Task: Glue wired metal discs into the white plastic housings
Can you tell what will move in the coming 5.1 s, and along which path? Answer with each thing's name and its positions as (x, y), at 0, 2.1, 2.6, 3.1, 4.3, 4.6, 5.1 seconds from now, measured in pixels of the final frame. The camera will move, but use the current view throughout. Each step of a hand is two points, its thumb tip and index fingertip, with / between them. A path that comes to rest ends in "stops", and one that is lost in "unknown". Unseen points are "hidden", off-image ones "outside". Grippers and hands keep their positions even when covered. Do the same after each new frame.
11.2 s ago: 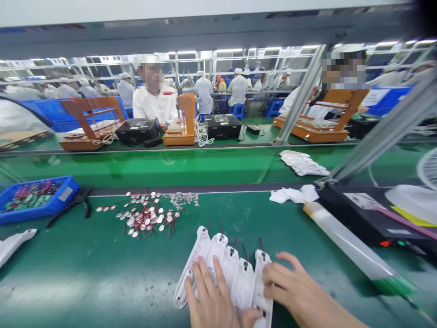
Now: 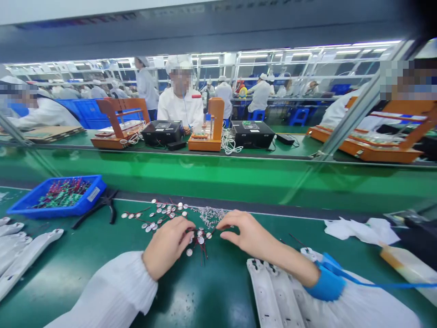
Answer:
left hand: (190, 231)/(195, 230) (240, 239)/(240, 224) unknown

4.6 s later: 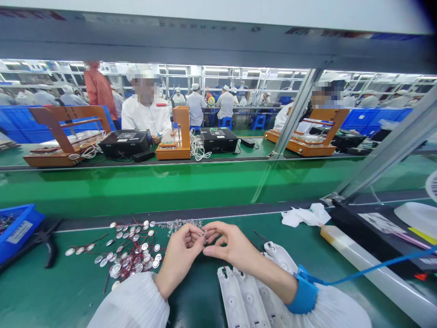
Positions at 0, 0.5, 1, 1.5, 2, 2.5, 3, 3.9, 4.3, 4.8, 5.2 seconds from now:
small metal spring: (205, 239) (207, 240) (208, 241) (208, 249) (214, 247) (213, 243) (215, 236) (207, 235) (214, 244) (216, 245) (216, 249)
left hand: (205, 236)/(204, 237) (208, 240)/(205, 241) (210, 244)/(208, 246) (206, 253)/(206, 254) (208, 258)/(218, 249) (203, 246)/(214, 244) (210, 239)/(209, 235) (211, 237)/(207, 240) (214, 245)/(214, 249) (221, 245)/(216, 255) (216, 242)/(211, 259)
right hand: (203, 249)/(202, 232) (209, 240)/(205, 242) (209, 239)/(210, 241) (217, 247)/(209, 252) (216, 243)/(220, 257) (211, 231)/(220, 258) (213, 225)/(220, 249) (214, 240)/(208, 232) (221, 240)/(216, 249) (221, 243)/(220, 251) (227, 249)/(220, 260)

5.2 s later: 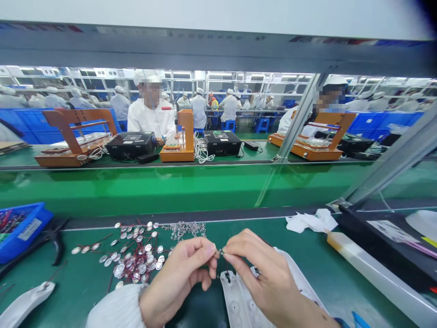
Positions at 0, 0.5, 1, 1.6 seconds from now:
small metal spring: (221, 252) (221, 252) (222, 261) (225, 267)
left hand: (221, 245)/(215, 262) (222, 247)/(217, 250) (224, 252)/(227, 259) (232, 257)/(227, 283)
right hand: (232, 253)/(225, 263) (234, 253)/(227, 266) (231, 259)/(231, 276) (232, 254)/(229, 271)

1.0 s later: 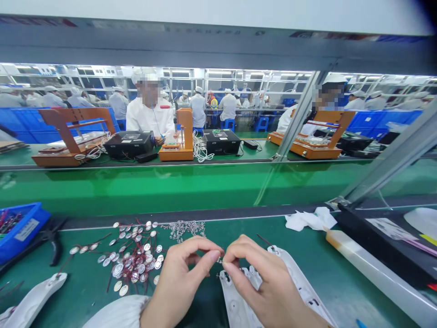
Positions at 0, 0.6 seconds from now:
left hand: (222, 250)/(225, 258) (230, 255)/(226, 282)

